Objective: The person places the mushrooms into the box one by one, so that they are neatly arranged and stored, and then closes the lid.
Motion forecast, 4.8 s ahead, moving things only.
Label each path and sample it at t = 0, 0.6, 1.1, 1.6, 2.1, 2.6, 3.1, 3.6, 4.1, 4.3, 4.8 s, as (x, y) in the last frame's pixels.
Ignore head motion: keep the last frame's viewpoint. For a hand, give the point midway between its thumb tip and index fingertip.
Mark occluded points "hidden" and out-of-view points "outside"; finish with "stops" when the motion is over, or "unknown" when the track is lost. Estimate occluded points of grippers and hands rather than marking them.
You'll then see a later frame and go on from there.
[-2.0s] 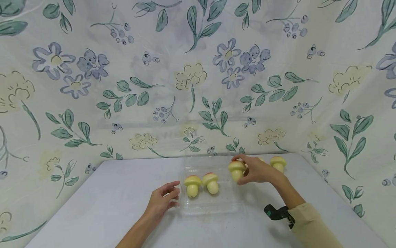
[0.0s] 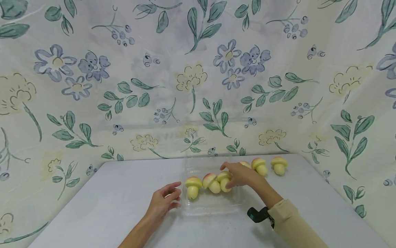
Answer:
right hand: (213, 178) (214, 178) (216, 174) (225, 168) (237, 164) (247, 161) (253, 158) (259, 158) (263, 160) (264, 162) (266, 165)

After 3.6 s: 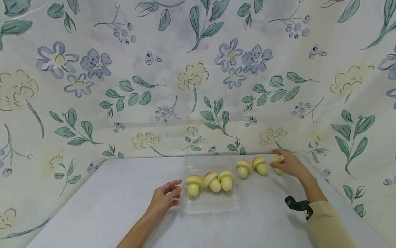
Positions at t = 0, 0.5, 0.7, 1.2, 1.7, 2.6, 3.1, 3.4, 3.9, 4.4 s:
yellow toy mushroom with red-tipped cap: (278, 164) (278, 164) (279, 164) (279, 165) (279, 165) (279, 166) (278, 166) (277, 164) (274, 159) (267, 154)
right hand: (259, 157) (263, 159) (265, 161) (266, 164) (266, 164) (267, 165) (266, 165) (264, 163) (262, 157) (254, 153)

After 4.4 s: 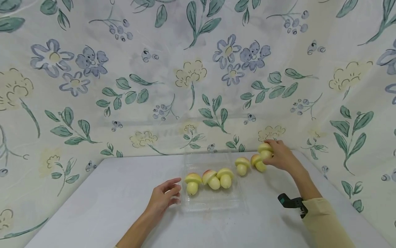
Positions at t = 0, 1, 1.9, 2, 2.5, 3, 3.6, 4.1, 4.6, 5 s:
yellow toy mushroom with red-tipped cap: (265, 152) (249, 152) (230, 162) (227, 164) (210, 174) (198, 184) (194, 186) (191, 189) (191, 193) (191, 195)
right hand: (253, 150) (237, 152) (218, 162) (215, 163) (198, 173) (187, 182) (182, 184) (179, 187) (181, 188) (183, 190)

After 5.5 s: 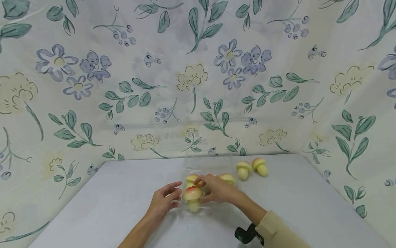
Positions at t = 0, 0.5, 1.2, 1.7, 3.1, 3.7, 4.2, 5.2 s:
right hand: (188, 191) (200, 179) (218, 168) (229, 163) (248, 160) (247, 164) (252, 165) (251, 167)

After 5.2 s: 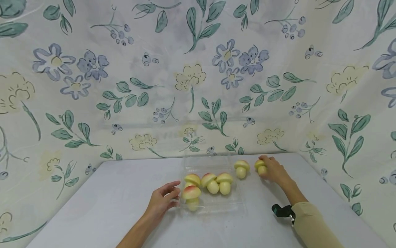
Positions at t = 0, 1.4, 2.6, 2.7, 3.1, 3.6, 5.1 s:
yellow toy mushroom with red-tipped cap: (261, 167) (259, 163) (247, 159) (245, 159) (241, 161) (234, 163) (211, 187)
right hand: (249, 166) (246, 161) (235, 158) (233, 158) (229, 159) (220, 162) (199, 187)

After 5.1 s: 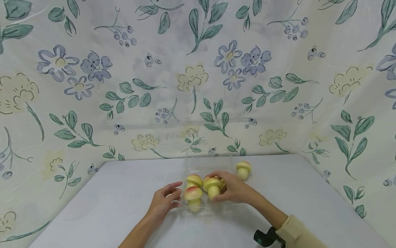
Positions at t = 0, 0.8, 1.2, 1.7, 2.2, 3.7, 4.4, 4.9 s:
yellow toy mushroom with red-tipped cap: (213, 188) (212, 192) (213, 196) stops
right hand: (200, 187) (200, 190) (202, 191) (203, 192) (206, 189) (223, 169) (232, 165) (233, 165)

